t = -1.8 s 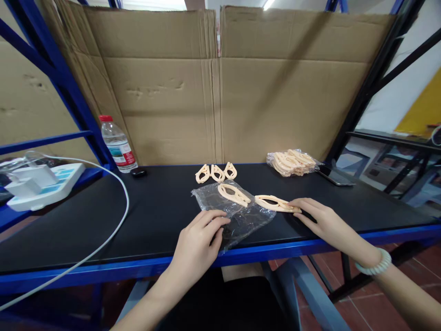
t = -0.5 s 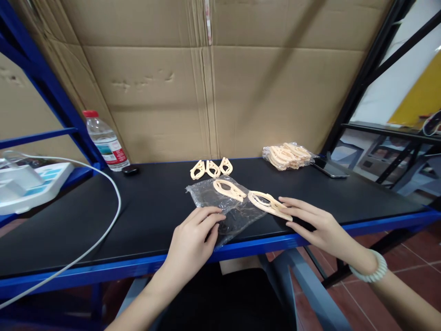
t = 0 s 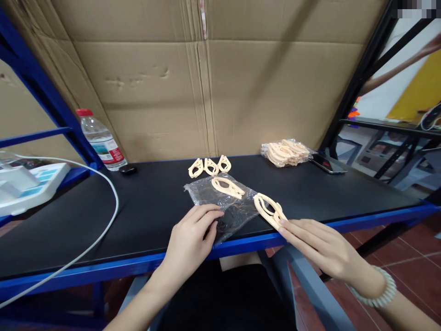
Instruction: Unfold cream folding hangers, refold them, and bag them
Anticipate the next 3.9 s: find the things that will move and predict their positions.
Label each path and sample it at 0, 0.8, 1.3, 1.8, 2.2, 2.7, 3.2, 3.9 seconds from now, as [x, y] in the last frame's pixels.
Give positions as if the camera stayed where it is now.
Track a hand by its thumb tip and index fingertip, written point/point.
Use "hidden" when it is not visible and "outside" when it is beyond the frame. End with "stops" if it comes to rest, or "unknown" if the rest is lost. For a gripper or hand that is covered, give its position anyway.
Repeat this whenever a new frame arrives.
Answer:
clear plastic bag: [226, 208] [221, 205] [215, 199] [220, 202] [222, 202] [222, 209] [217, 213] [225, 216]
cream folding hanger: [270, 211] [226, 214] [198, 195] [193, 199] [191, 204] [195, 220] [192, 213] [193, 212]
left hand: [214, 221]/[224, 216] [212, 224]/[226, 204] [206, 231]/[224, 208] [188, 199]/[191, 186] [191, 192]/[198, 183] [205, 202]/[212, 186] [200, 195]/[211, 184] [210, 211]/[221, 193]
right hand: [302, 242]/[282, 232] [265, 241]/[237, 227] [216, 221]/[210, 221] [219, 221]/[201, 213] [223, 223]/[204, 219] [221, 255]/[203, 222] [235, 247]/[216, 236] [244, 163]/[238, 168]

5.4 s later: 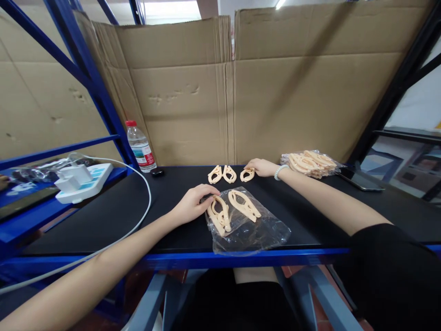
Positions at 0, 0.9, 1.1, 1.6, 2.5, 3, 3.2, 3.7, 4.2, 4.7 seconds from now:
clear plastic bag: [247, 223] [247, 223] [247, 223] [247, 223] [247, 223] [244, 218] [242, 216] [240, 213] [241, 214] [235, 212]
cream folding hanger: [247, 174] [273, 197] [276, 209] [280, 220] [290, 223] [288, 240] [264, 233] [242, 198] [241, 196] [237, 193]
left hand: [215, 198]/[221, 197] [216, 198]/[224, 196] [218, 199]/[226, 196] [225, 219]/[237, 215] [234, 231]/[248, 216] [241, 239]/[248, 229] [237, 230]/[245, 213] [240, 239]/[249, 211] [242, 245]/[249, 232] [239, 244]/[247, 232]
right hand: [254, 170]/[244, 170] [288, 215]/[275, 206] [293, 244]/[281, 219] [309, 254]/[287, 242] [330, 263]/[301, 246] [371, 311]/[341, 277] [323, 276]/[287, 254] [260, 217]/[252, 213] [261, 214]/[252, 202] [235, 213]/[225, 203]

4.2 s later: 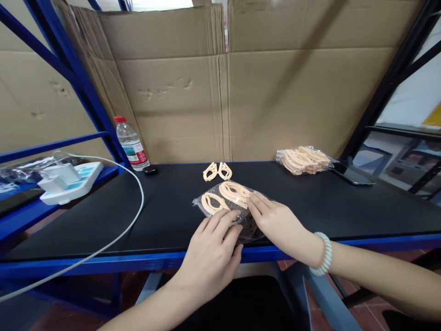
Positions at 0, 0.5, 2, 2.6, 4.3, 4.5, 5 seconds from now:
clear plastic bag: [236, 211] [229, 209] [246, 216] [246, 216] [247, 213] stops
cream folding hanger: [236, 193] [232, 190] [243, 197] stops
cream folding hanger: [225, 171] [225, 171] [238, 173] [263, 183] hidden [253, 227] [222, 204]
left hand: [237, 242]/[244, 228] [234, 241]/[242, 229] [221, 240]/[230, 230] [220, 239]/[230, 232] [237, 250]/[241, 223] [236, 247]/[239, 220] [232, 252]/[234, 219]
right hand: [256, 210]/[247, 199] [230, 210]/[220, 200] [256, 171]/[246, 168] [276, 188]/[260, 185] unknown

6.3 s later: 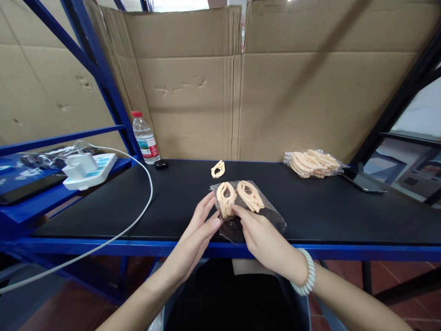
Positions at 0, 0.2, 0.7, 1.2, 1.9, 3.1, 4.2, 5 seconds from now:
cream folding hanger: [218, 169] [218, 169] [218, 169] [218, 169] [244, 178] [263, 179] [293, 214] [291, 227]
left hand: [218, 215]/[216, 192] [216, 207]/[211, 187] [220, 195]/[213, 182] [216, 201]/[214, 187] [218, 203]/[219, 190] stops
right hand: [247, 225]/[230, 205] [248, 224]/[230, 205] [254, 228]/[236, 214] [230, 165]/[218, 160] [253, 179]/[249, 177] [273, 185]/[268, 186] [318, 241]/[303, 226] [341, 275]/[320, 255]

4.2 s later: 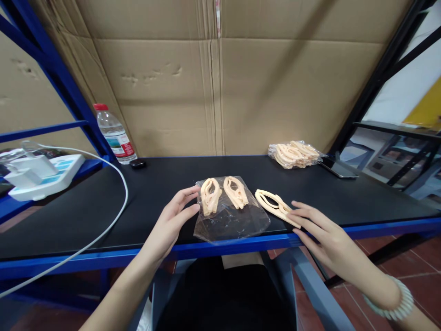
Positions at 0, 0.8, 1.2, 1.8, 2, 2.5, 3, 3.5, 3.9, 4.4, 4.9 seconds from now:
clear plastic bag: [230, 211] [230, 211] [226, 208] [222, 202] [222, 200] [229, 207] [230, 206] [232, 209] [234, 209] [233, 208] [232, 213]
cream folding hanger: [210, 196] [210, 196] [210, 196] [210, 196] [210, 196] [210, 196] [210, 196] [214, 210] [214, 211] [213, 209] [213, 215]
cream folding hanger: [276, 207] [273, 220] [252, 207] [226, 191] [222, 187] [226, 188] [226, 188] [238, 204] [238, 204] [237, 203] [238, 209]
left hand: [201, 203]/[202, 189] [201, 203]/[202, 190] [220, 226]/[222, 210] [212, 204]/[219, 198] [214, 204]/[220, 202] [207, 228]/[210, 215] [209, 224]/[213, 225] [201, 229]/[201, 233] [199, 226]/[203, 230] [205, 237]/[214, 225] [209, 250]/[215, 227]
right hand: [299, 231]/[285, 217] [320, 260]/[300, 245] unknown

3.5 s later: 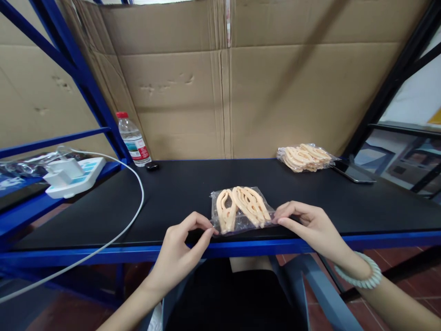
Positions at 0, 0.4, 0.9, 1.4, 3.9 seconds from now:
clear plastic bag: [243, 211] [244, 211] [243, 210] [242, 215] [305, 145]
left hand: [212, 229]/[213, 233] [211, 226]/[214, 230] [216, 237]/[225, 226] [219, 250]/[226, 228] [283, 164]/[278, 160]
right hand: [280, 221]/[282, 226] [279, 209]/[279, 196] [280, 220]/[265, 211] [285, 224]/[272, 222] [328, 118]/[322, 132]

